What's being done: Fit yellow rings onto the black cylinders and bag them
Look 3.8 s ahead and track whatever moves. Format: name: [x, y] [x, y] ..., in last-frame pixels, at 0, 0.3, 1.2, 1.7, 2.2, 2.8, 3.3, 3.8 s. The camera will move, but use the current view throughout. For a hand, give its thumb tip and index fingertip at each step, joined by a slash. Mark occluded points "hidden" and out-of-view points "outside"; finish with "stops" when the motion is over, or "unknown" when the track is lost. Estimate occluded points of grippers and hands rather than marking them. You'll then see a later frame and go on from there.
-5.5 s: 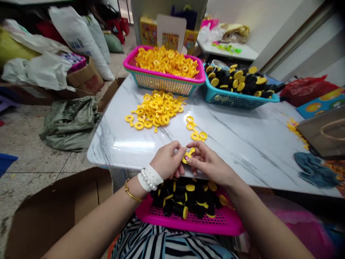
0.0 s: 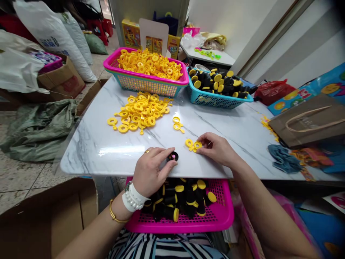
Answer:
yellow ring: [198, 145] [207, 140] [206, 164] [181, 159] [181, 157] [180, 158] [176, 155] [176, 159]
left hand: [175, 161]/[175, 149] [176, 164]/[174, 153] [177, 164]/[173, 155] [176, 164]/[174, 156] [177, 164]/[174, 160] [177, 156]/[180, 166] [177, 164]/[176, 153] [176, 163]/[178, 156]
right hand: [197, 149]/[198, 143] [204, 146]/[205, 141] [200, 182]/[202, 167] [174, 153]/[179, 155] [173, 152]/[180, 154] [175, 152]/[179, 154] [178, 150]/[179, 155] [172, 159]/[177, 153]

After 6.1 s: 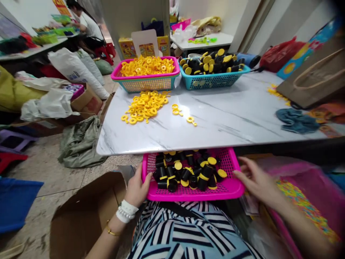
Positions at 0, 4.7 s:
pink basket of black cylinders: [191, 173] [258, 107]
left hand: [150, 172]/[144, 161] [154, 119]/[140, 97]
right hand: [233, 170]/[233, 164] [181, 101]/[182, 91]

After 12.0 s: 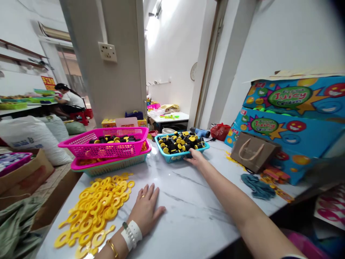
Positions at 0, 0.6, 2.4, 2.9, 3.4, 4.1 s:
blue basket of black cylinders: [181, 146] [172, 143] [211, 162] stops
right hand: [189, 147]/[188, 148] [180, 142]/[179, 143] outside outside outside outside

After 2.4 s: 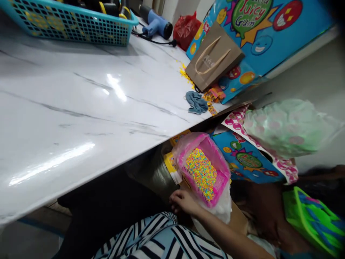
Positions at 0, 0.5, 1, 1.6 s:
right hand: [170, 197]/[172, 200] [180, 225]/[179, 226] [228, 195]/[224, 196] [220, 186]/[214, 184]

